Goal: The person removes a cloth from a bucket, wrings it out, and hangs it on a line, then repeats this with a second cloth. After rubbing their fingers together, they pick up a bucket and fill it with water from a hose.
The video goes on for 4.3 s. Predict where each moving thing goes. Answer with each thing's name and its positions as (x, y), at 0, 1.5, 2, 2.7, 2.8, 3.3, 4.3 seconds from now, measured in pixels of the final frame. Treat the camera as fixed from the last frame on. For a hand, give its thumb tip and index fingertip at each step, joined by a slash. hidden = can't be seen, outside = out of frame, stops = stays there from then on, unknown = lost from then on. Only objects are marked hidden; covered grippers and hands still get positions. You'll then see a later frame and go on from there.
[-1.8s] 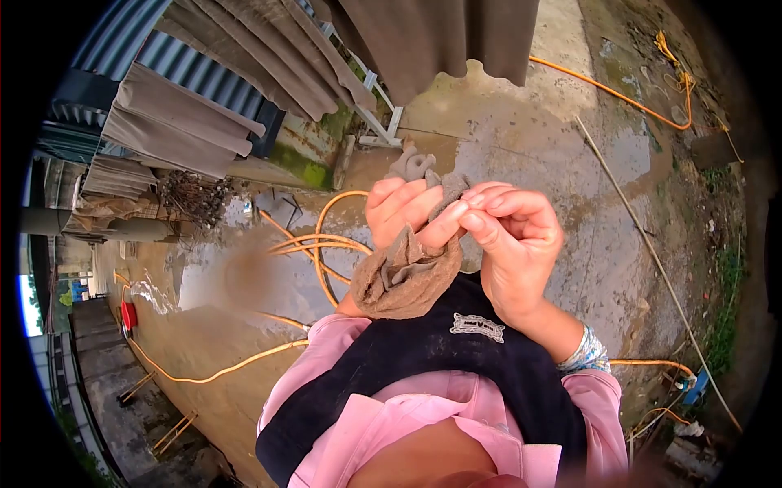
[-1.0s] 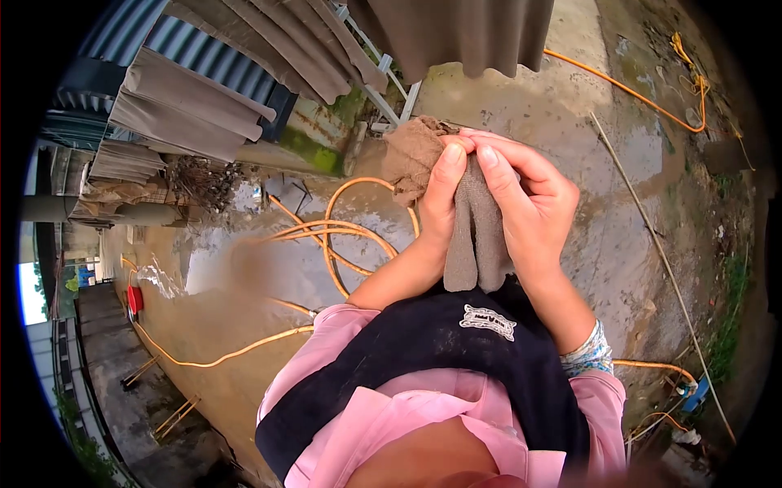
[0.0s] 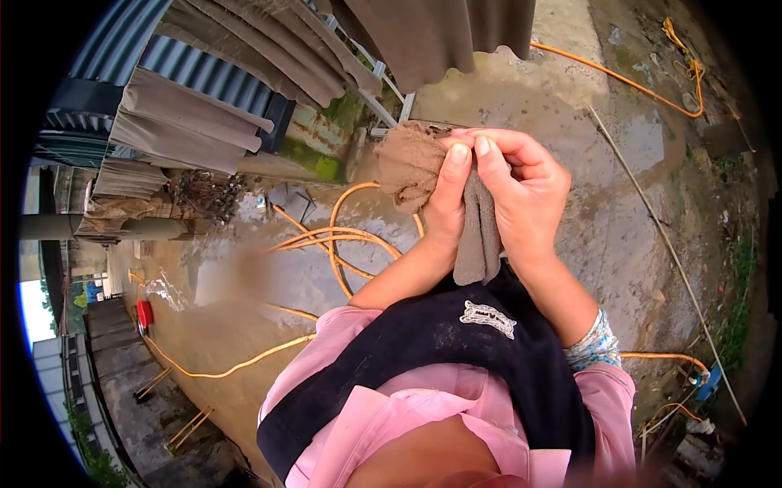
gray cloth: (478, 228) (567, 200) (734, 255) hidden hidden hidden hidden
brown cloth: (409, 163) (556, 81) (703, 146) hidden hidden outside (655, 89)
left hand: (451, 151)/(479, 141) (610, 139)/(607, 127) unknown
right hand: (481, 140)/(472, 135) (634, 247)/(650, 243) (748, 247)/(756, 263) unknown

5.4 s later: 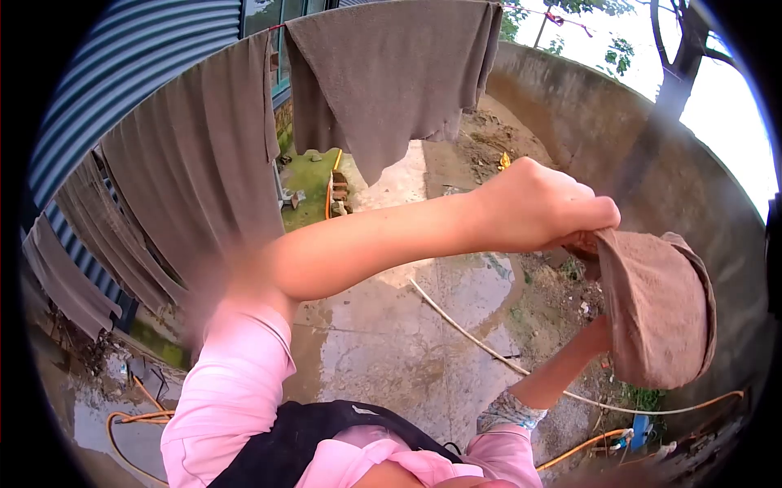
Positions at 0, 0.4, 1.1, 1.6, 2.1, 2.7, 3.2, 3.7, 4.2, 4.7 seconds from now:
brown cloth: (656, 307) (643, 109) hidden hidden hidden hidden hidden hidden hidden hidden
left hand: (583, 227)/(597, 216) (577, 11)/(571, 4) (338, 295)/(327, 295) (158, 431)/(166, 436) (142, 440)/(132, 427) (125, 355)/(121, 347) (128, 343)/(122, 332) (126, 344)/(124, 338) (125, 343)/(121, 335) (125, 342)/(124, 340)
right hand: (653, 322)/(664, 317) (673, 95)/(690, 112) (447, 198)/(449, 182) (175, 430)/(169, 422) (125, 425)/(130, 433) (116, 345)/(118, 350) (118, 332)/(121, 334) stops

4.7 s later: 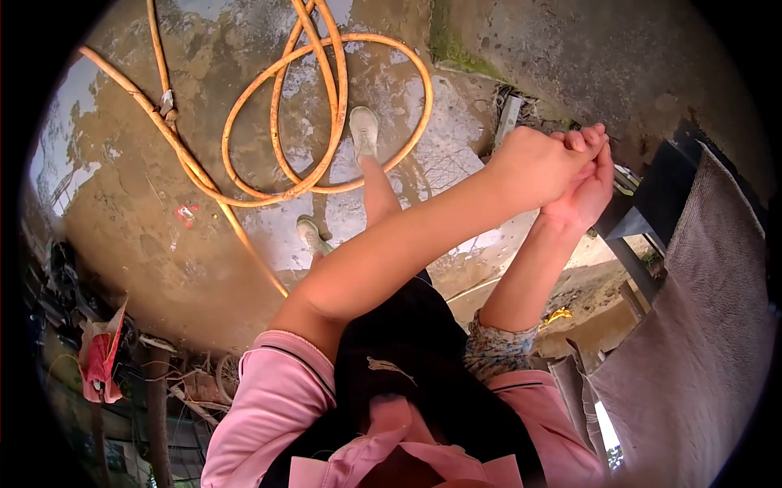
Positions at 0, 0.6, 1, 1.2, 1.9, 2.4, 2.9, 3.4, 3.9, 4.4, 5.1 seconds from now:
left hand: (577, 166)/(580, 148) (572, 169)/(604, 152) (580, 168)/(603, 151) (522, 184)/(574, 161) (219, 459)/(197, 454) unknown
right hand: (604, 143)/(600, 134) (615, 153)/(610, 139) (611, 147)/(605, 132) (588, 177)/(571, 130) unknown

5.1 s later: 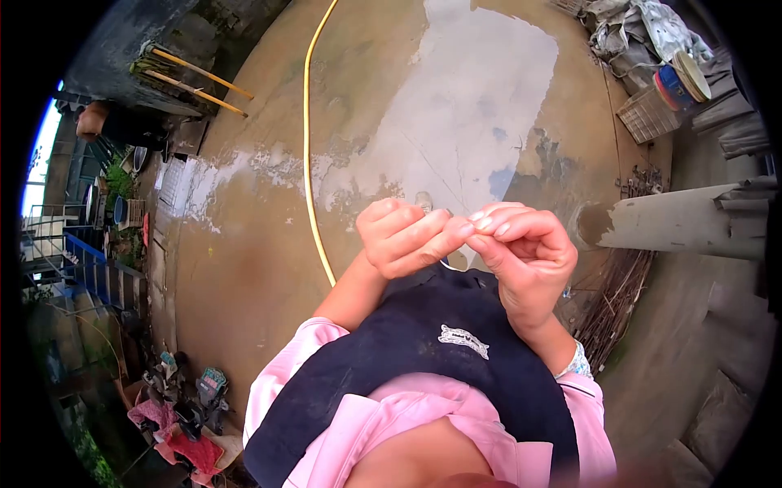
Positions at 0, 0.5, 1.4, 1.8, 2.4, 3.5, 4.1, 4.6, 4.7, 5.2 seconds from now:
white bucket stack with blue label: (681, 83) (681, 83) (681, 83) (681, 83) (681, 83) (681, 83) (681, 83) (683, 74) (683, 91) (683, 111)
left hand: (451, 225)/(459, 218) outside outside outside outside outside outside outside outside outside
right hand: (474, 240)/(499, 234) outside outside outside outside unknown

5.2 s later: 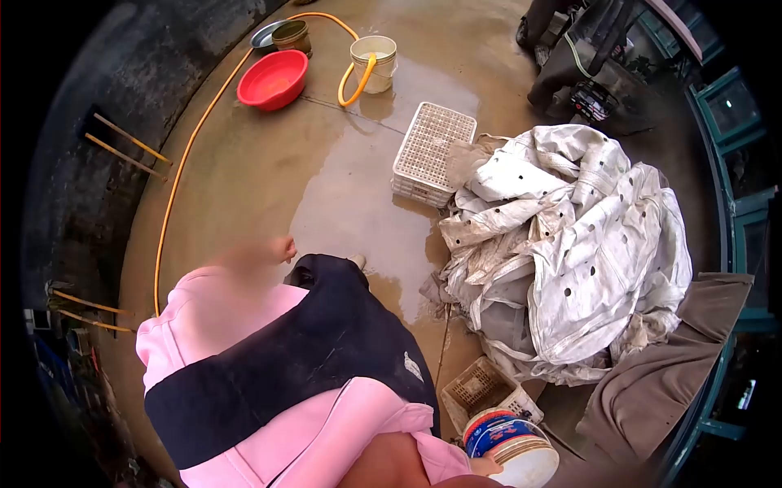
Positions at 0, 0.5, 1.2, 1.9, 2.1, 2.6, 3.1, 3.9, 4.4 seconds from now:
white bucket stack with blue label: (511, 449) (533, 359) (302, 83) (296, 103) (291, 103) (281, 89) stops
yellow-orange water hose: (343, 91) (343, 91) (343, 91) (358, 127) (364, 119) (366, 94) (354, 115) (348, 128) (327, 119)
left hand: (295, 250)/(290, 252) (272, 240)/(269, 242) (275, 89)/(279, 96) (289, 106)/(284, 111) (285, 109)/(278, 113) (307, 51)/(314, 55) (298, 61)/(302, 64) (284, 86)/(286, 89) (289, 108)/(281, 117)
right hand: (500, 446)/(502, 454) (490, 357)/(487, 350) (317, 69)/(321, 71) (369, 62)/(373, 64) (363, 58)/(366, 58) (342, 53)/(345, 49) (328, 63)/(328, 60) (319, 76)/(325, 77) (294, 70)/(298, 70)

